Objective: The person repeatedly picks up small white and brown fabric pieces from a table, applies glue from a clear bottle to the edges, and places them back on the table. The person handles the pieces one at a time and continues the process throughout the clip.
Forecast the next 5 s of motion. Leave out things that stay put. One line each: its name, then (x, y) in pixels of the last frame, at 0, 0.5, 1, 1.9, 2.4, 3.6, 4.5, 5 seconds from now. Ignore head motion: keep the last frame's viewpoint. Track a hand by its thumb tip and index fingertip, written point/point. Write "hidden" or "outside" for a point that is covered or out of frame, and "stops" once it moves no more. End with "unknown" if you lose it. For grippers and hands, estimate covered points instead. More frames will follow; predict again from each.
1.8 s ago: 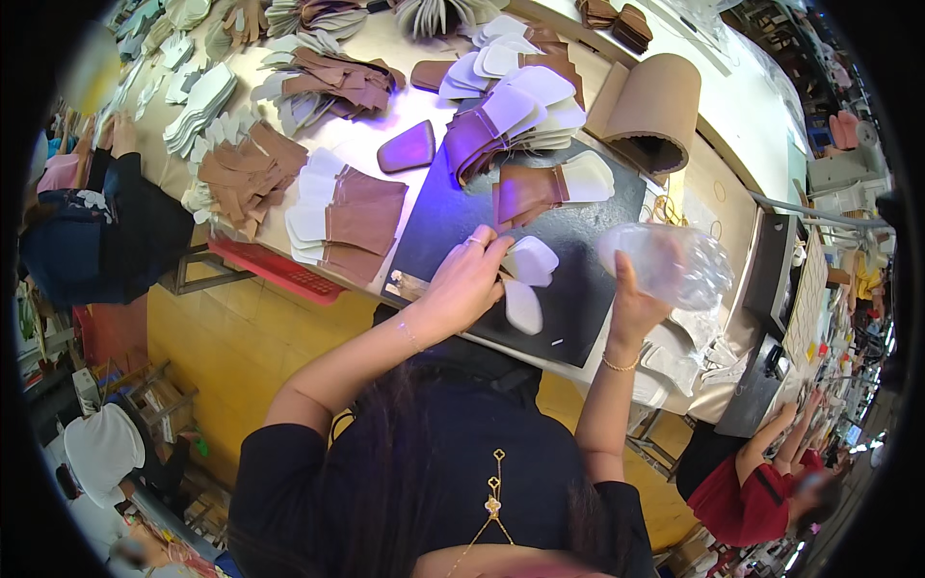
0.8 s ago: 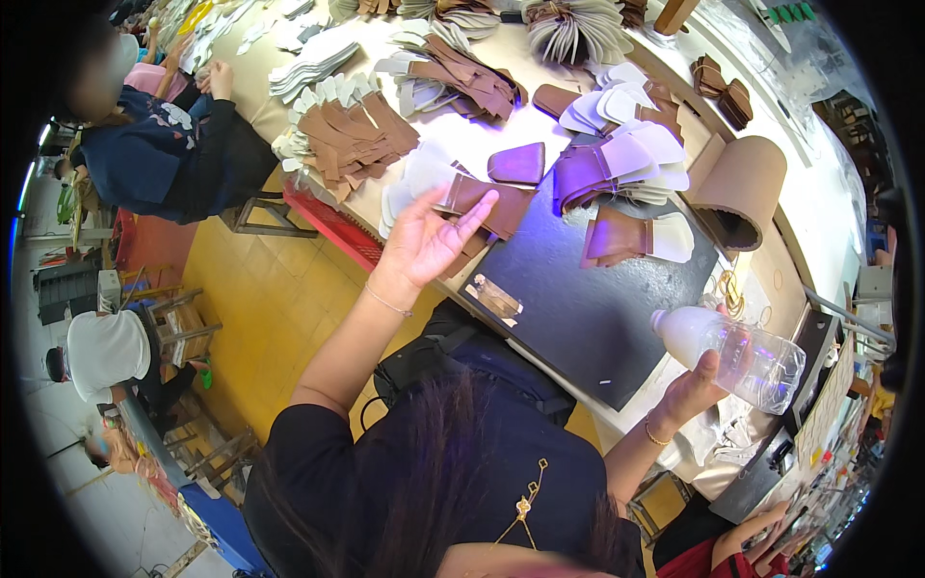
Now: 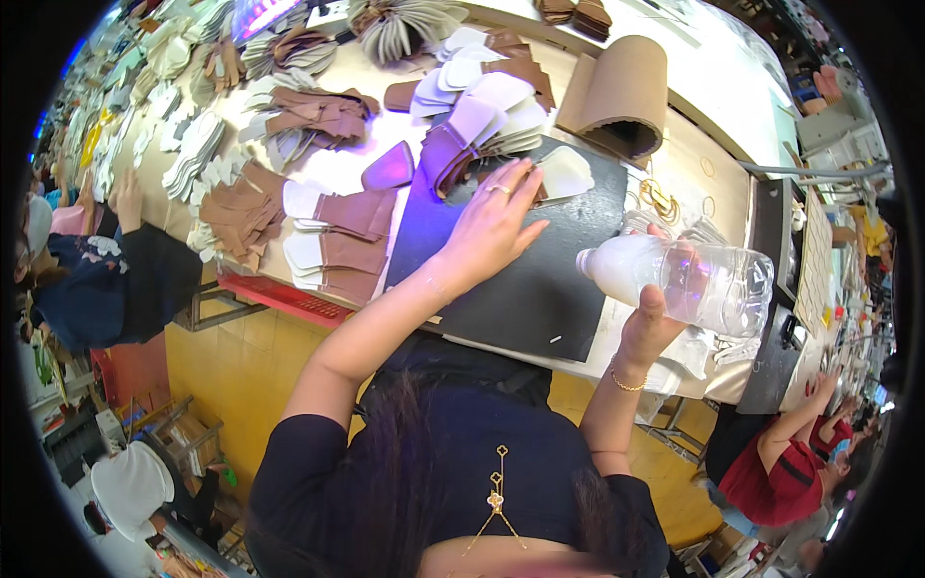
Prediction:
clear plastic glue bottle: (676, 280) (652, 285) (656, 268) (673, 267) (668, 238) (646, 242) (689, 240) (690, 233)
stack of brown and white fabric pieces: (541, 181) (523, 245) (525, 243) (525, 242) (523, 243) (534, 240) stops
left hand: (538, 219)/(535, 170) (512, 273)/(510, 227) (514, 261)/(513, 233) (512, 263)/(510, 248) (504, 270)/(513, 255) (526, 264)/(524, 250) (529, 270)/(532, 256) (531, 272)/(534, 258)
right hand: (642, 289)/(687, 244) (594, 292)/(653, 237) (584, 257)/(643, 216) (626, 260)/(674, 222) (610, 225)/(654, 203) (603, 231)/(642, 212) (652, 228)/(691, 210) (655, 225)/(692, 204)

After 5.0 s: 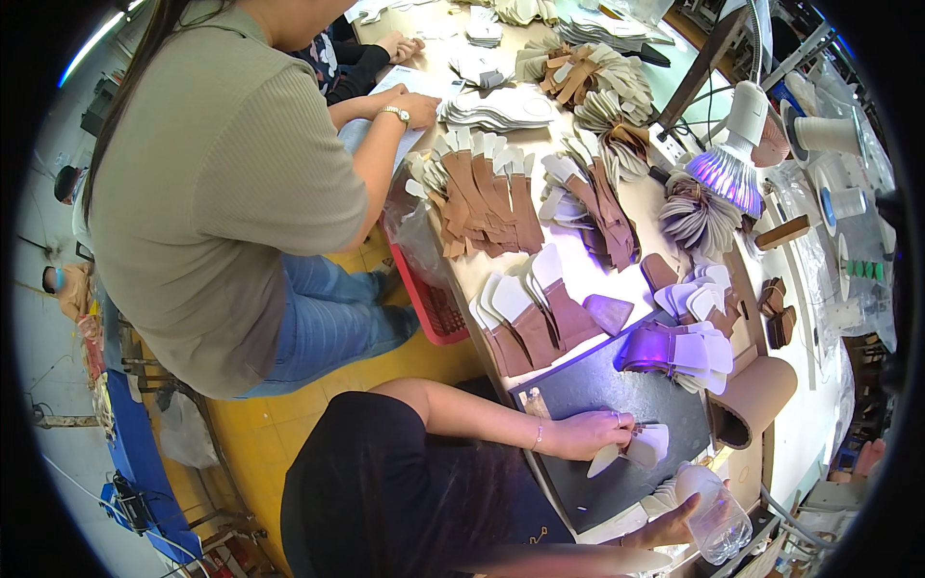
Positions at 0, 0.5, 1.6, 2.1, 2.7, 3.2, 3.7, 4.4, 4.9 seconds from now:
clear plastic glue bottle: (711, 512) (715, 507) (706, 521) (698, 525) (692, 532) (630, 493) (661, 473) (661, 500) (690, 527)
left hand: (606, 453)/(619, 448) (606, 453)/(620, 449) (597, 446)/(617, 446) (604, 447)/(617, 444) (602, 441)/(631, 428) (599, 444)/(611, 437) (600, 445)/(613, 436) (589, 448)/(604, 440) (596, 443)/(616, 430)
right hand: (702, 493)/(725, 496) (702, 487)/(729, 489) (695, 508)/(720, 507) (686, 507)/(716, 512) (676, 516)/(712, 513) (613, 470)/(661, 461) (636, 447)/(674, 442) (625, 469)/(679, 465) (677, 504)/(713, 510)

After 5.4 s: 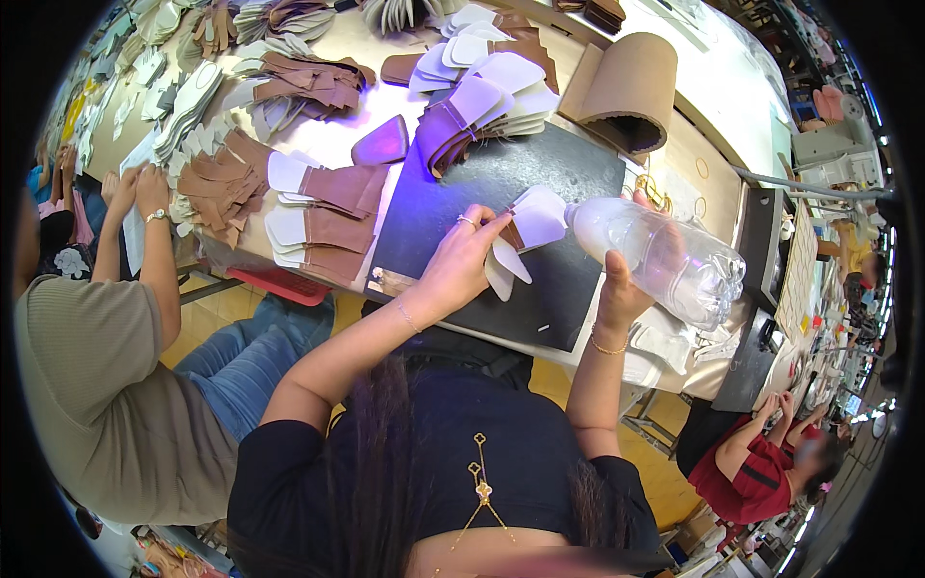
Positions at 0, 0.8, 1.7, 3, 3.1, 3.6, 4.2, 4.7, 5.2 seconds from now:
clear plastic glue bottle: (658, 257) (612, 211) (678, 207) (611, 165) (662, 183) (646, 189) (569, 180) (681, 230) (674, 256)
left hand: (498, 261)/(508, 220) (501, 267)/(509, 241) (503, 263)/(510, 227) (512, 270)/(516, 232) (511, 268)/(514, 230) (509, 282)/(517, 245) (509, 269)/(515, 225) (499, 249)/(505, 194) (502, 272)/(505, 244)
right hand: (600, 254)/(662, 211) (555, 212)/(590, 179) (628, 199)/(675, 182) (564, 181)/(606, 162) (607, 185)/(651, 168) (589, 190)/(621, 172) (522, 195)/(561, 159) (629, 217)/(677, 199) (626, 246)/(676, 222)

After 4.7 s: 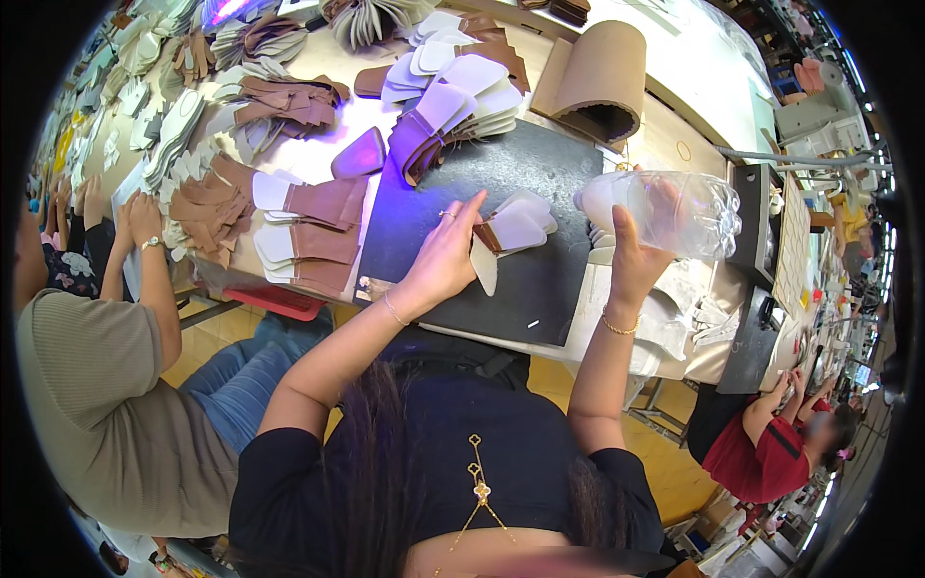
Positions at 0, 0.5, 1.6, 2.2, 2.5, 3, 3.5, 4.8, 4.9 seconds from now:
clear plastic glue bottle: (661, 212) (655, 239) (575, 189) (571, 235) (570, 226) (536, 250) (570, 209) (664, 227) (659, 223)
stack of brown and white fabric pieces: (490, 236) (495, 239) (497, 238) (483, 261) (423, 282) (463, 295) (468, 284) (437, 246) (378, 246)
left hand: (482, 250)/(483, 195) (486, 272)/(488, 244) (493, 265)/(491, 233) (478, 275)/(492, 253) (406, 299)/(418, 267) (452, 329)/(465, 309) (449, 326)/(461, 306) (449, 267)/(456, 222) (395, 265)/(397, 224)
right hand: (606, 205)/(655, 182) (605, 234)/(655, 205) (522, 202)/(563, 175) (620, 219)/(546, 208) (614, 218)/(543, 206) (487, 276)/(528, 215) (516, 219)/(546, 197) (647, 234)/(667, 197) (643, 233)/(663, 194)

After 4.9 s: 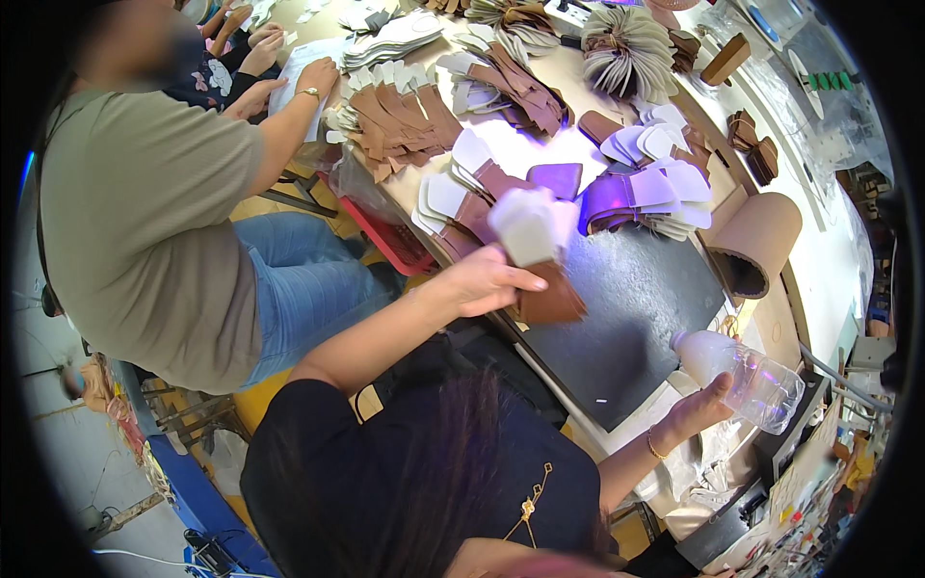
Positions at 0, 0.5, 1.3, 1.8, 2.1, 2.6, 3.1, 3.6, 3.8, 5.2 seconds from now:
clear plastic glue bottle: (740, 377) (738, 373) (729, 377) (728, 396) (726, 372) (684, 230) (724, 280) (734, 434) stops
stack of brown and white fabric pieces: (539, 260) (463, 212) (448, 202) stops
stack of brown and white fabric pieces: (632, 191) (632, 191) (632, 191) (624, 186) (623, 179) (598, 171) (609, 220) (613, 329) (615, 330) (624, 337)
left hand: (539, 285)/(556, 253) (463, 237)/(432, 184) (572, 220)/(563, 144) (635, 212)/(629, 163) (614, 194)/(620, 153) (611, 174)/(621, 169) (584, 250)/(598, 207) (560, 328)/(588, 289) (562, 330)/(581, 297) (633, 334)/(628, 305)
right hand: (729, 377)/(752, 358) (726, 373)/(752, 352) (714, 380)/(744, 352) (711, 402)/(740, 372) (737, 403)/(728, 333) (727, 237)/(670, 185) (758, 299)/(726, 239) (744, 469)/(747, 405) (740, 468)/(743, 403) (727, 456)/(741, 415)

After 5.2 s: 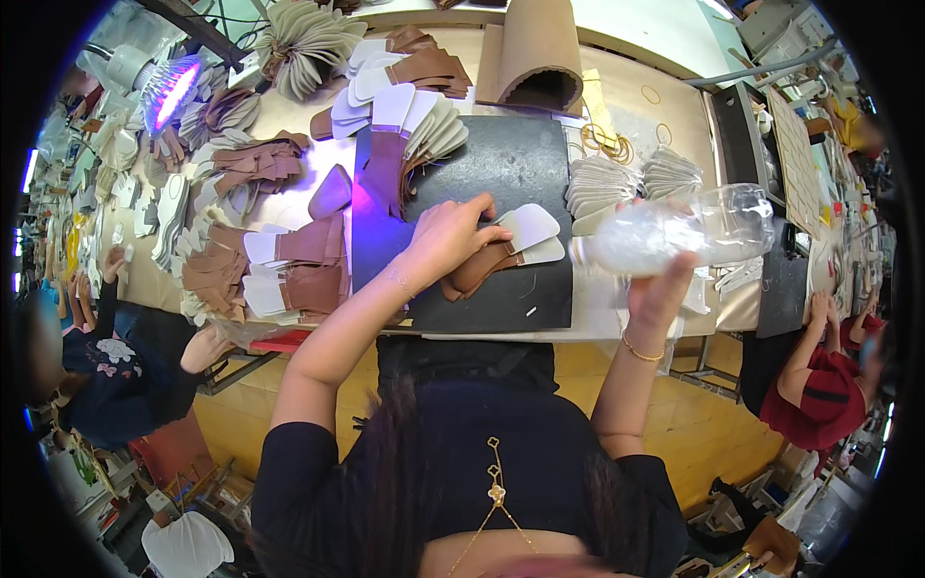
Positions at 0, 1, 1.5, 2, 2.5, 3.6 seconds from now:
clear plastic glue bottle: (679, 231) (567, 227) (597, 234) (525, 210) (650, 192) (596, 195)
stack of brown and white fabric pieces: (499, 246) (487, 249) (491, 248) (479, 254) (498, 245) (499, 247)
left hand: (508, 234)/(483, 216) (477, 250)/(475, 229) (482, 251)/(482, 229) (487, 247)/(481, 229) (495, 251)/(492, 229) (476, 259)/(482, 251)
right hand: (686, 255)/(673, 199) (505, 251)/(538, 200) (526, 257)/(566, 198) (490, 243)/(517, 196) (594, 201)/(644, 166) (550, 215)/(579, 185)

